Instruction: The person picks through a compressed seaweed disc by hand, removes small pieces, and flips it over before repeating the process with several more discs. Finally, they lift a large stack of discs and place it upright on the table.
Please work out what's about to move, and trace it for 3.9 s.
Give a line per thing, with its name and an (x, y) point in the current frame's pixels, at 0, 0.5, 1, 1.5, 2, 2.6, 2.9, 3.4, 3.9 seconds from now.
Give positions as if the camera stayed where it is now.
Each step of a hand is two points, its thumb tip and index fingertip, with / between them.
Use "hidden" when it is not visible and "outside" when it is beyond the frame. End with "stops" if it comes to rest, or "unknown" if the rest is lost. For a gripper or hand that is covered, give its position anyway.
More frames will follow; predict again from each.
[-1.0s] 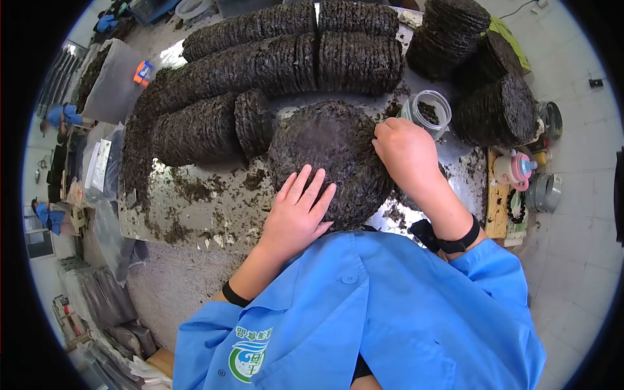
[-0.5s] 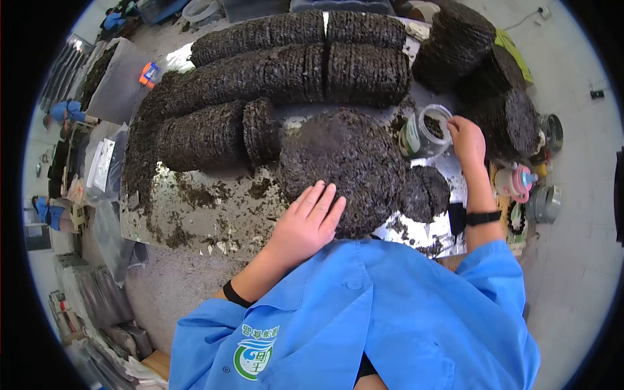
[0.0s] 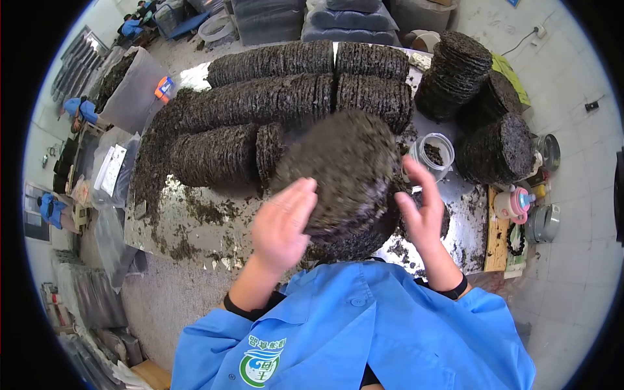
round dark seaweed disc: (338, 172) (276, 147) (336, 181) (337, 181) (333, 175) (362, 180) (360, 183) (446, 216) (426, 221)
left hand: (305, 220)/(312, 191) (217, 187)/(225, 174) (285, 213)/(276, 204) (289, 203)/(278, 195) (279, 185)/(275, 166) (310, 183)/(305, 165) (309, 184)/(305, 165) (346, 253)/(348, 202) (334, 239)/(351, 212)
right hand: (398, 198)/(407, 171) (372, 242)/(370, 223) (385, 192)/(392, 157) (373, 156)/(374, 145) (446, 143)/(446, 134) (399, 187)/(405, 165) (401, 187)/(406, 161) (470, 226)/(470, 216) (395, 186)/(401, 159)

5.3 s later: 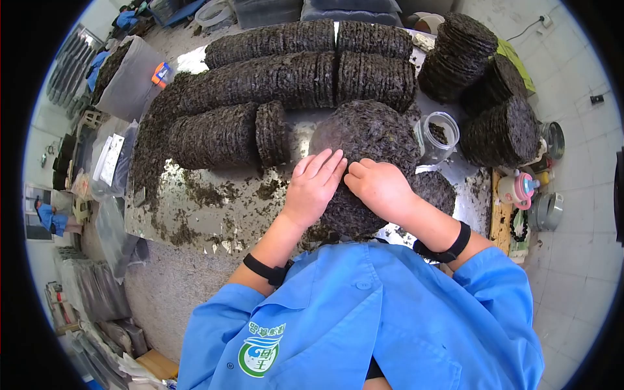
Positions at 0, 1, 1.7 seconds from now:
round dark seaweed disc: (365, 159) (338, 126) (449, 190)
left hand: (336, 178)/(343, 161) (304, 163)/(306, 144) (333, 241)/(345, 192)
right hand: (359, 189)/(357, 183) (448, 108)/(445, 108) (477, 203)/(475, 193)

